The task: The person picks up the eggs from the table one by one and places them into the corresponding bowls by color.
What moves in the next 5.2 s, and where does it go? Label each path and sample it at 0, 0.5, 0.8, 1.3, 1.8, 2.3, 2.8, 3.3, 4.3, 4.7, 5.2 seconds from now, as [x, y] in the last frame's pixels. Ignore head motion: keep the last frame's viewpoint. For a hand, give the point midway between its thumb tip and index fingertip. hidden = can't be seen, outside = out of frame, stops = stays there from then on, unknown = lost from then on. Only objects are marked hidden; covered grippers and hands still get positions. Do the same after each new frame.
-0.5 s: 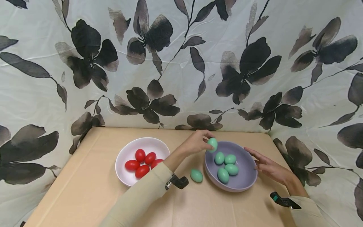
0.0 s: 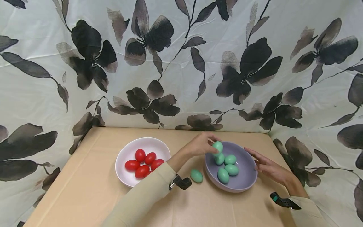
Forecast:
mint green egg: [217, 148] [221, 150] [223, 155] [224, 162] [224, 165] [220, 164] [220, 170] [218, 174] stops
left hand: [220, 148] [223, 151] [225, 156] [227, 163] [226, 166] [223, 165] [222, 166] [216, 159] [197, 166] [195, 174] [195, 175]

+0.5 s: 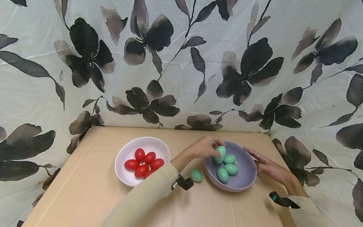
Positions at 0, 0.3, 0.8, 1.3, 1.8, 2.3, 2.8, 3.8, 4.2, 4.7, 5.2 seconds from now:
mint green egg: [221, 151] [223, 156] [224, 163] [224, 166] [220, 165] [219, 171] [218, 176] stops
mint green egg: [196, 175] [196, 175] [196, 175] [196, 175] [196, 175] [196, 175] [196, 175] [196, 175] [195, 174] [195, 175] [194, 167]
left hand: [223, 153] [225, 157] [226, 165] [226, 167] [223, 166] [222, 167] [216, 160] [196, 167] [195, 176] [194, 177] [194, 169]

